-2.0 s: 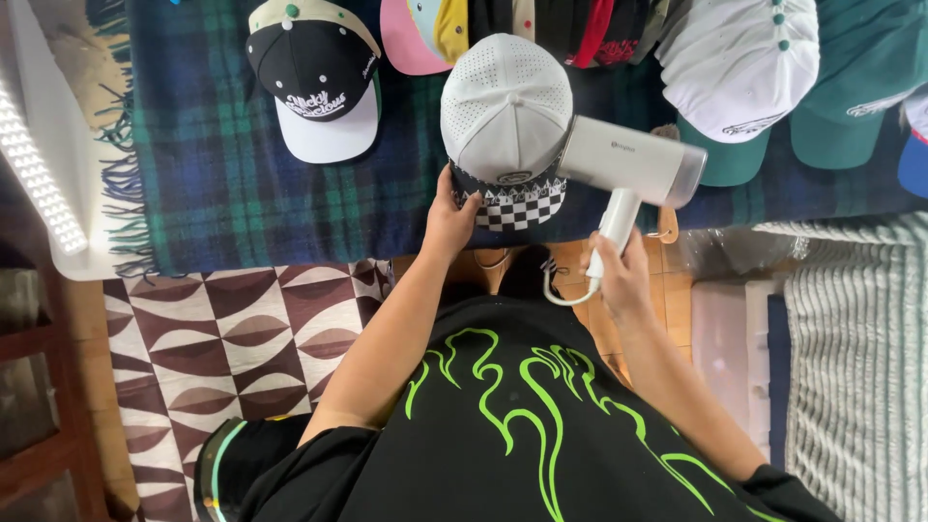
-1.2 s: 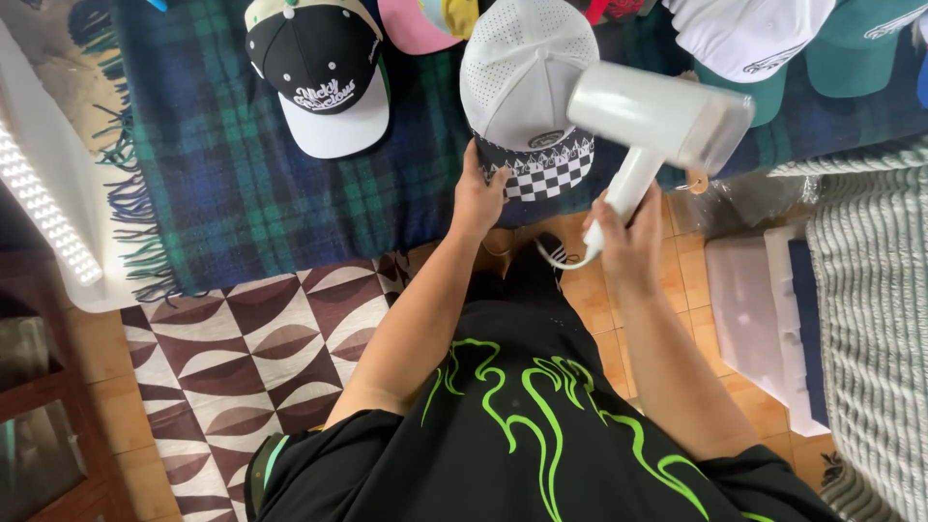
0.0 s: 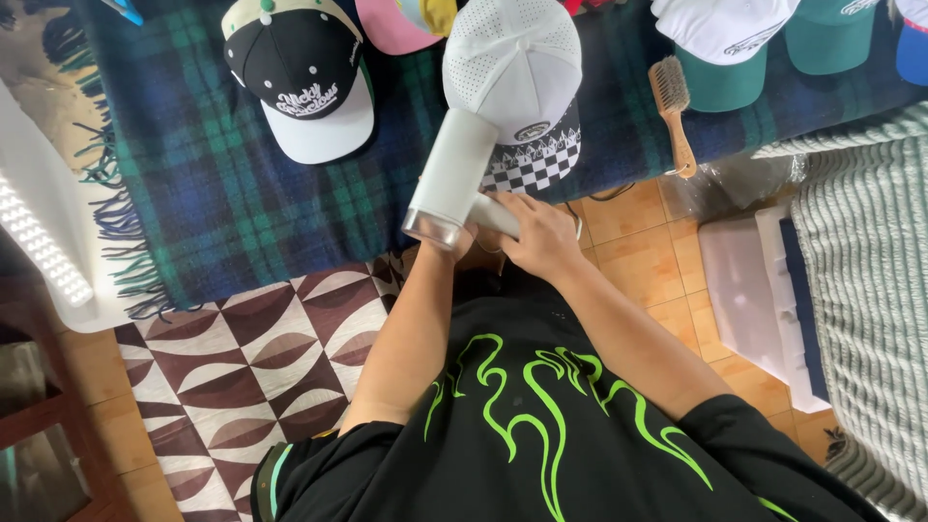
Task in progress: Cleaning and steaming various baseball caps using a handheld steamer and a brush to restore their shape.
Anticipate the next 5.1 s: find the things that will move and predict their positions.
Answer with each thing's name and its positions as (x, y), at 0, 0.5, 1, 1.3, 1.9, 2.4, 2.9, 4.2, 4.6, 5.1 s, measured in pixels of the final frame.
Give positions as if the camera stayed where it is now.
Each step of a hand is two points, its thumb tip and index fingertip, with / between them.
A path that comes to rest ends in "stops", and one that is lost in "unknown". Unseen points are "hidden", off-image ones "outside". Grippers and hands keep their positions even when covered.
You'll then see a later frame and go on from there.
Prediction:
white handheld steamer: (457, 181) (522, 202) (567, 194) (625, 164) (650, 105) (646, 117) (634, 146) (442, 180) (650, 157) (644, 49)
left hand: (451, 181)/(464, 176) (444, 174)/(484, 175) (478, 174)/(492, 187) (493, 158)/(506, 167) (492, 155)/(491, 156) (493, 156)/(494, 157) (492, 158)/(496, 159) (442, 185)/(494, 178) (434, 187)/(488, 182) (455, 167)/(471, 159)
right hand: (498, 234)/(494, 197) (560, 242)/(559, 206) (589, 240)/(595, 204) (601, 211)/(594, 210) (624, 147)/(624, 154) (615, 161)/(620, 162) (602, 185)/(607, 191) (481, 220)/(491, 183) (628, 208)/(636, 192) (643, 93)/(645, 98)

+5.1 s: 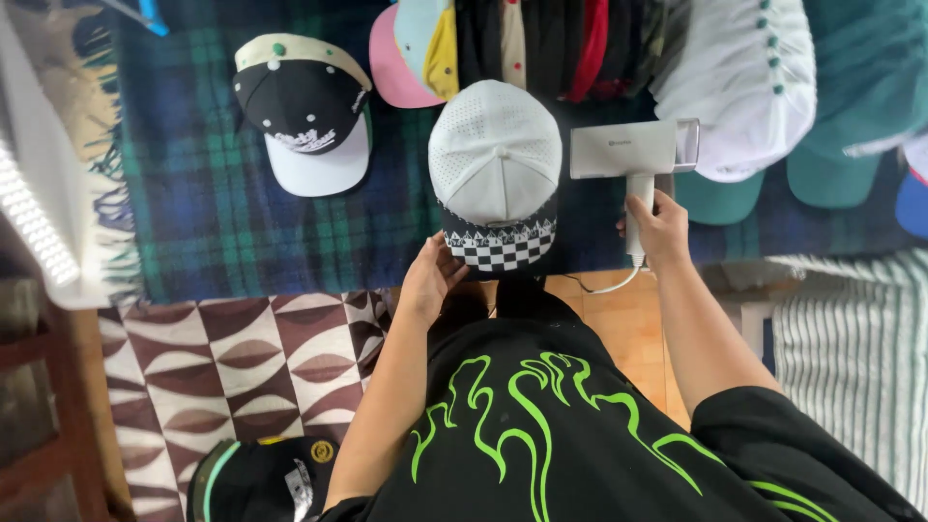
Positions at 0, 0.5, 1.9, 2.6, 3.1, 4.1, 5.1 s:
white cap with checkered brim: (496, 177) (503, 170) (468, 240) (441, 307) (501, 297) (555, 256) (184, 112)
white handheld steamer: (635, 160) (616, 139) (622, 130) stops
left hand: (429, 236)/(449, 228) (429, 185)/(427, 167) (386, 271)/(372, 258) (358, 259)/(382, 268) (403, 234)/(459, 231) (495, 250)/(478, 221) (184, 159)/(178, 159)
right hand: (626, 200)/(629, 205) (622, 185)/(633, 164) (561, 173)/(544, 177) (520, 237)/(477, 241) (582, 312)/(572, 325) (597, 232)/(584, 214) (455, 128)/(452, 126)

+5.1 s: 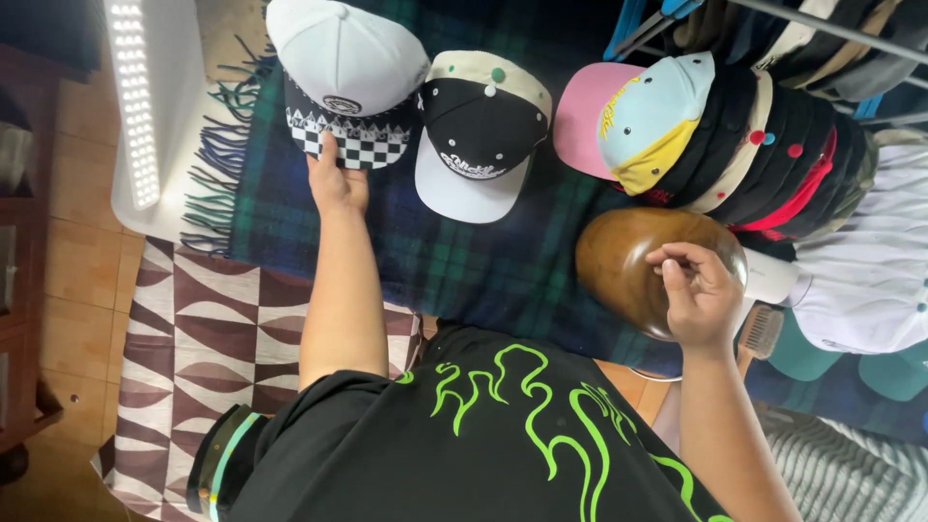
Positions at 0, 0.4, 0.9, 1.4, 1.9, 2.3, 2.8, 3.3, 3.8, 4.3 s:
black cap with white brim: (478, 145) (478, 145) (480, 144) (531, 143) (775, 311) (770, 431) (806, 458) (765, 403) (699, 290) (672, 286)
left hand: (326, 130)/(318, 125) (321, 130)/(322, 136) (462, 203)/(417, 192) (493, 210)/(487, 203) (661, 330)/(700, 318) (781, 461)/(768, 437) (794, 489)/(790, 470) (726, 358)/(725, 381) (670, 233)/(659, 213) (684, 201)/(688, 199)
right hand: (670, 256)/(666, 251) (673, 251)/(668, 251) (672, 252)/(666, 250) (648, 264)/(650, 237) (790, 362)/(800, 346) (836, 424)/(840, 373) (847, 412)/(840, 378) (823, 383)/(809, 342) (777, 301)/(769, 277) (710, 326)/(717, 310)

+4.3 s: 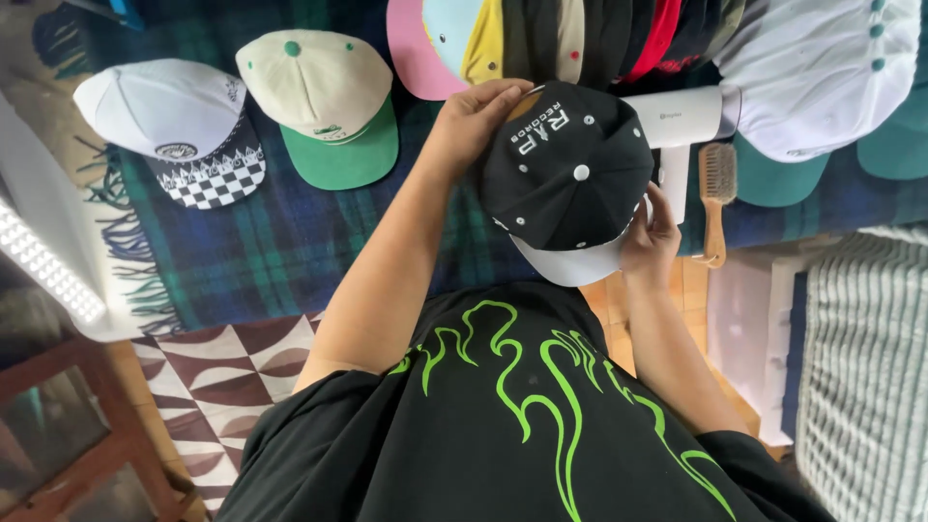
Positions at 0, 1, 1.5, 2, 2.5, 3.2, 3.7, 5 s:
black cap with white brim: (568, 183) (555, 180) (555, 176) (552, 181) (559, 191) (552, 184) (553, 201) (552, 191)
wooden brush: (716, 196) (716, 196) (716, 196) (716, 196) (716, 196) (716, 196) (721, 179) (598, 276)
left hand: (519, 92)/(531, 86) (437, 139)/(445, 120) (490, 122)/(509, 95) (544, 125)/(557, 97) (475, 166)/(487, 132) (510, 252)/(494, 243) (572, 298)/(559, 287) (494, 262)/(510, 234)
right hand: (641, 201)/(642, 182) (644, 184)/(653, 155) (623, 143)/(616, 108) (598, 123)/(591, 91) (633, 149)/(612, 116) (598, 240)/(608, 199) (680, 193)/(697, 168) (630, 298)/(612, 289)

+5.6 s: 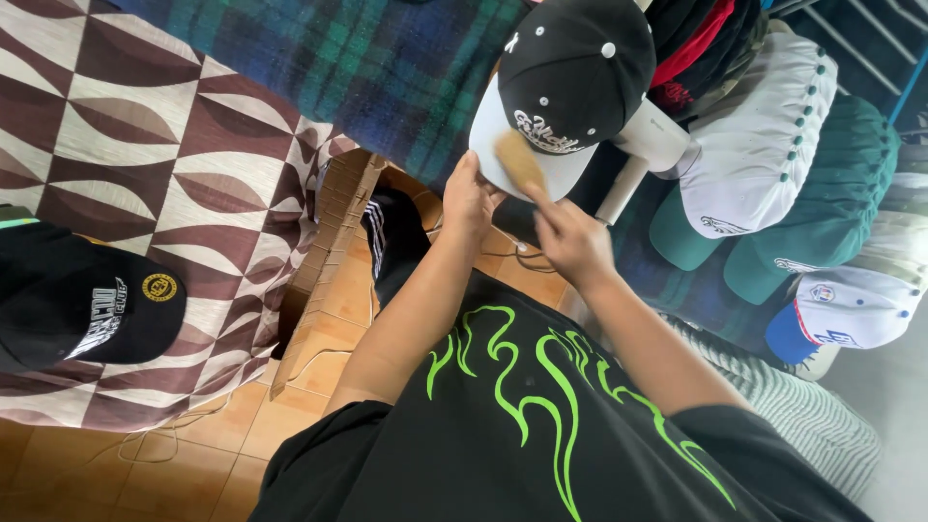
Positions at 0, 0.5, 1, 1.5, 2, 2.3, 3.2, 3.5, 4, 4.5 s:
black cap with white brim: (563, 93) (562, 95) (564, 92) (570, 100) (582, 100) (579, 93) (579, 97) (567, 93) stops
wooden brush: (525, 171) (541, 199) (490, 137) (637, 211) (712, 110) (638, 106) (653, 90) (660, 82) (585, 191) (529, 168)
left hand: (470, 151)/(482, 145) (445, 151)/(480, 142) (462, 137)/(468, 132) (486, 159)/(464, 140) (519, 184)/(499, 172) (520, 182)/(495, 170) (512, 180)/(492, 160) (504, 155)/(482, 134) (504, 135)/(479, 97) (454, 89)/(482, 106)
right hand: (538, 215)/(528, 191) (558, 239)/(550, 209) (507, 190)/(499, 156) (614, 262)/(636, 233) (687, 149)/(708, 120) (622, 171)/(653, 136) (661, 128)/(659, 136) (663, 139)/(684, 104) (580, 233)/(590, 208) (547, 213)/(542, 184)

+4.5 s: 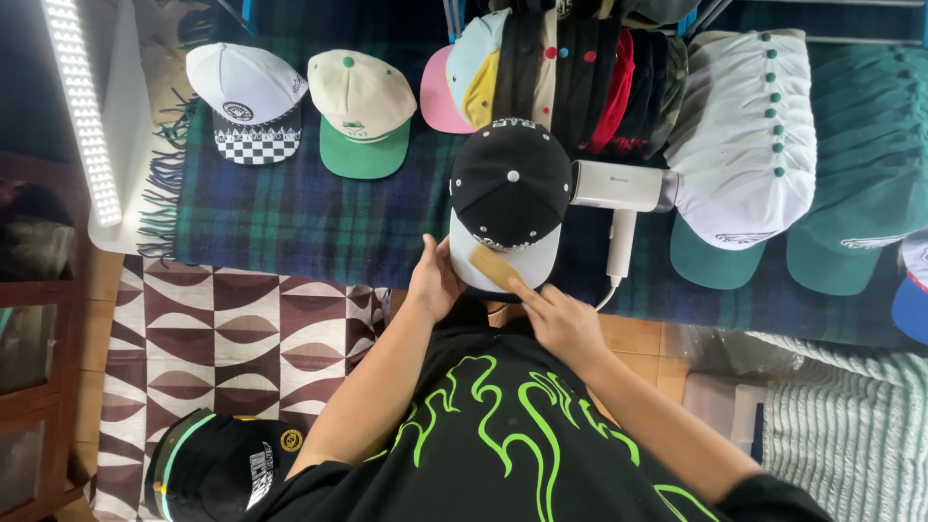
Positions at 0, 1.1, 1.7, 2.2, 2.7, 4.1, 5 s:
wooden brush: (500, 273) (528, 147) (488, 95) (390, 140) (518, 108) (539, 280) (438, 221)
left hand: (425, 233)/(459, 228) (462, 256)/(462, 250) (461, 264)/(462, 258) (452, 255)/(460, 248) (450, 241)/(454, 240) (462, 243)/(460, 236) (464, 267)/(464, 252)
right hand: (529, 305)/(512, 284) (559, 183)/(577, 191) (526, 114)/(514, 97) (423, 118)/(437, 120) (532, 100)/(534, 93) (536, 320)/(545, 331) (466, 263)/(441, 219)

